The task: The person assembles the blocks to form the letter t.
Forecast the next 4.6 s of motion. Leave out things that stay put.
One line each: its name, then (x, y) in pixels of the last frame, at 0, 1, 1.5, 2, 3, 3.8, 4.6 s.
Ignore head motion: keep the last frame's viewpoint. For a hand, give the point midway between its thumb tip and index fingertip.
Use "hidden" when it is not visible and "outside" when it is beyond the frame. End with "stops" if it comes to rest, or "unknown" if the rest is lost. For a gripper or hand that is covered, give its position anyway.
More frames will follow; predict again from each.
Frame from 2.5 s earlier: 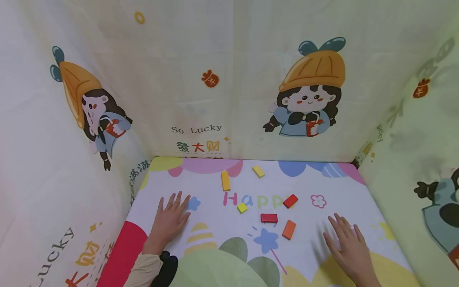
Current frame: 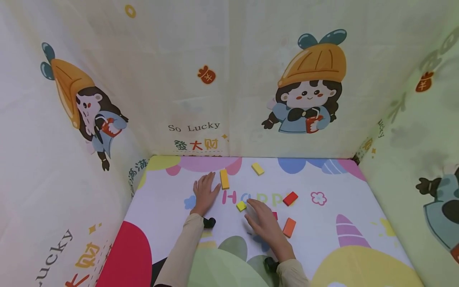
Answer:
long orange-yellow block: (224, 179) (224, 179) (226, 181) (229, 187) (234, 196) stops
left hand: (216, 180) (222, 177) (224, 180) (226, 185) (232, 195) stops
right hand: (246, 211) (240, 210) (240, 208) (240, 210) (237, 216) (237, 216) (242, 214)

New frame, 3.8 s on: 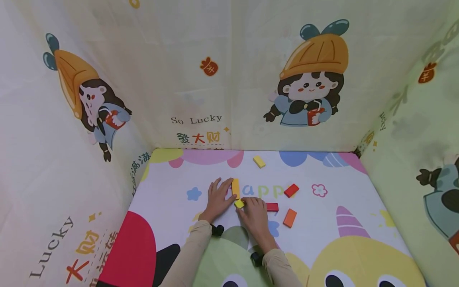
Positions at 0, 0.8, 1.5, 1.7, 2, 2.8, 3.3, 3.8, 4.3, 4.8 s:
red rectangular block: (272, 207) (272, 207) (272, 207) (272, 207) (269, 206) (268, 206) (267, 206) (261, 198) (256, 192) (251, 186)
right hand: (239, 207) (244, 206) (263, 206) (268, 207) (270, 208) (270, 209) (269, 208) (263, 199) (258, 193) (252, 188)

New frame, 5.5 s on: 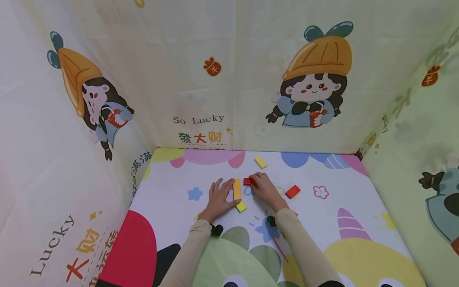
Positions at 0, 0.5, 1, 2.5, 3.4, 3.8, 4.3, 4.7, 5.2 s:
yellow rectangular block: (261, 162) (261, 162) (261, 162) (261, 162) (259, 162) (259, 162) (258, 162) (254, 163) (244, 163)
right hand: (250, 183) (247, 180) (246, 179) (250, 176) (261, 167) (261, 167) (261, 166) (256, 166) (246, 168)

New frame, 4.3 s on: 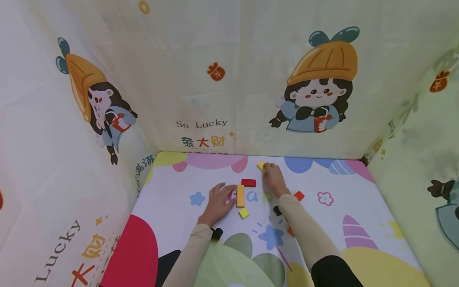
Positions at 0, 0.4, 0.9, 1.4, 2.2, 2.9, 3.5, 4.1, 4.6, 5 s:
yellow rectangular block: (262, 167) (257, 167) (247, 168) (236, 174) (233, 180) stops
left hand: (236, 194) (235, 190) (235, 192) (236, 195) (235, 198) (233, 193) (231, 182) stops
right hand: (265, 170) (260, 170) (249, 173) (239, 177) (236, 182) (238, 181) (245, 183) stops

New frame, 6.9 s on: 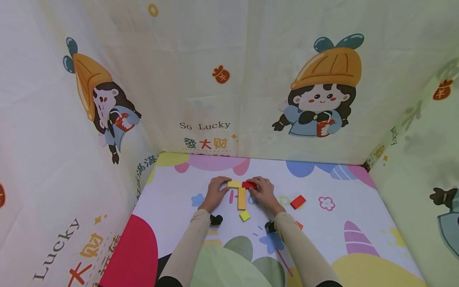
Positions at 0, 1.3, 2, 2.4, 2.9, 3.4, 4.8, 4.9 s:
left hand: (230, 185) (231, 185) (233, 182) (238, 181) (243, 183) stops

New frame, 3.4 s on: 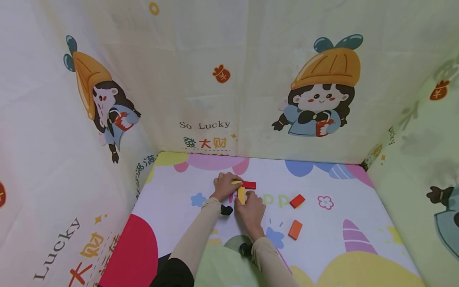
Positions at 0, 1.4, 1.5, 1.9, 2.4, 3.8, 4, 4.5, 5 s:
right hand: (241, 199) (240, 199) (240, 199) (241, 199) (241, 199) (244, 218) stops

